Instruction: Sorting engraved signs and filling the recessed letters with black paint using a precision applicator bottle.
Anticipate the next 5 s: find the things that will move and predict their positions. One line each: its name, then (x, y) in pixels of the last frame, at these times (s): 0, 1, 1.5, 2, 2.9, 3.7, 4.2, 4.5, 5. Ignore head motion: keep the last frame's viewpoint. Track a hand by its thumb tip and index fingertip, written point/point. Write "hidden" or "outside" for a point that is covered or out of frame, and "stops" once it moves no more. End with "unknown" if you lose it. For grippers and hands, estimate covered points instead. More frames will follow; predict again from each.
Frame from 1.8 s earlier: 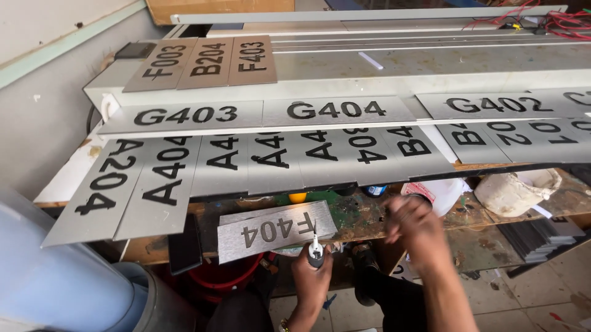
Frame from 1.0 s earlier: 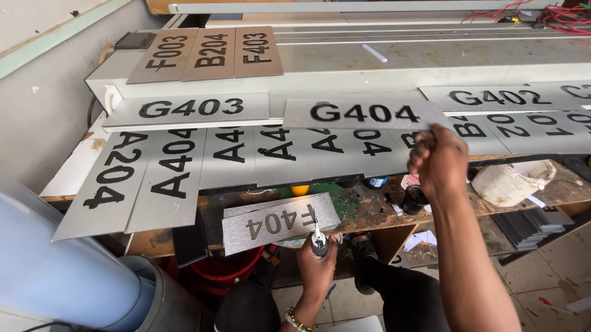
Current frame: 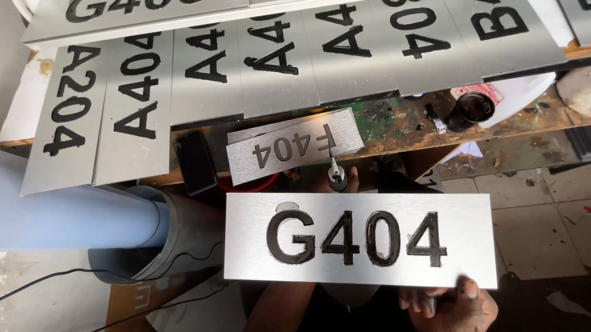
G404 metal sign: (358, 240) hidden hidden (363, 249) (347, 257) (347, 259) (505, 112) outside outside

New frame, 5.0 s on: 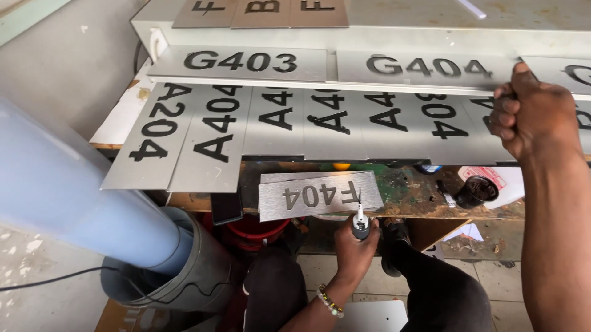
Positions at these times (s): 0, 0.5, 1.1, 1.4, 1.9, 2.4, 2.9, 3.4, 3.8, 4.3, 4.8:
A403 metal sign: (329, 117) (329, 117) (328, 144) (332, 174) (330, 177) (329, 125) (324, 120) stops
black paint applicator bottle: (360, 225) hidden hidden hidden hidden (356, 224) (343, 225) (349, 227) (349, 227) (348, 227) (329, 225)
left hand: (377, 222)/(371, 230) (363, 223)/(358, 230) (319, 237)/(317, 244) (294, 256)/(294, 262) (271, 266)/(272, 272) (314, 242)/(316, 247) (360, 221)/(356, 227) (368, 227)/(362, 232) (367, 226)/(362, 232) (367, 225)/(364, 236) (347, 223)/(343, 228)
right hand: (520, 62)/(504, 91) (337, 175)/(316, 186) (335, 204)/(319, 254) (325, 256)/(321, 306) (322, 258)/(315, 319) (330, 165)/(311, 183) (488, 201)/(458, 237) outside outside outside outside

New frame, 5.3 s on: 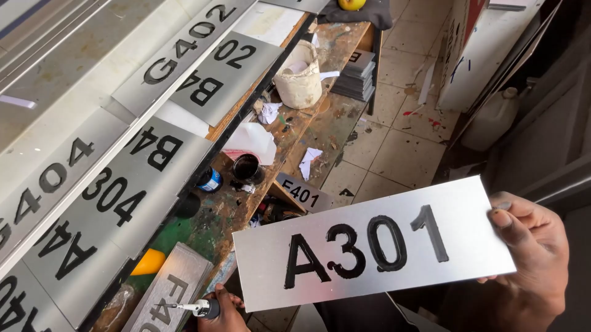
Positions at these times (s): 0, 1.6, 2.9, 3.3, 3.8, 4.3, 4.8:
A301 metal sign: (369, 245) hidden (288, 24) (275, 26) (237, 53) hidden hidden
black paint applicator bottle: (207, 308) (213, 303) (220, 296) (219, 298) (220, 294) (201, 307) (190, 272)
left hand: (219, 284)/(230, 294) (225, 282)/(231, 290) (231, 278)/(237, 283) (229, 279)/(234, 284) (229, 289)/(223, 294) outside outside

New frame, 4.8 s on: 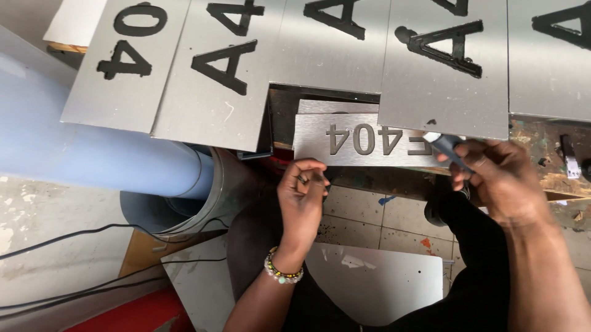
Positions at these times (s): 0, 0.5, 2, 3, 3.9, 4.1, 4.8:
F404 unpainted metal sign: (377, 142) (377, 142) (383, 143) (394, 152) (450, 206) (454, 210) (457, 210)
black paint applicator bottle: (450, 148) (510, 130) (533, 158) (514, 136) stops
left hand: (319, 175)/(323, 170) outside (343, 166)/(347, 133) (343, 192)/(328, 126) (387, 218)/(373, 204) (372, 215)/(380, 207) (382, 210)/(373, 214)
right hand: (463, 154)/(454, 148) (517, 124)/(514, 140) (525, 161)/(542, 148) (493, 144)/(522, 143) (548, 157)/(544, 205) (551, 162)/(542, 205) (548, 160)/(547, 203)

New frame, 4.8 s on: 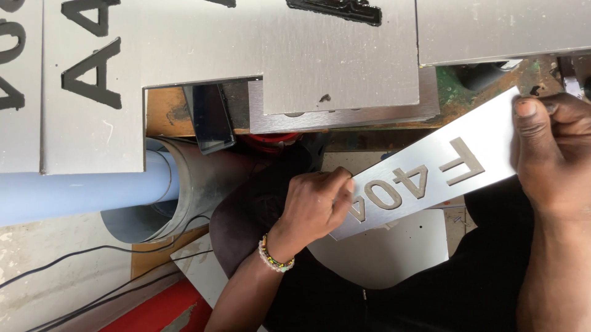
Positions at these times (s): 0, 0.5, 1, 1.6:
left hand: (348, 185)/(340, 191) (361, 188)/(342, 183) (359, 182)/(344, 187) (374, 199)/(349, 183)
right hand: (522, 99)/(526, 149) (513, 106)/(513, 144) (514, 107)/(511, 143) (515, 105)/(520, 149)

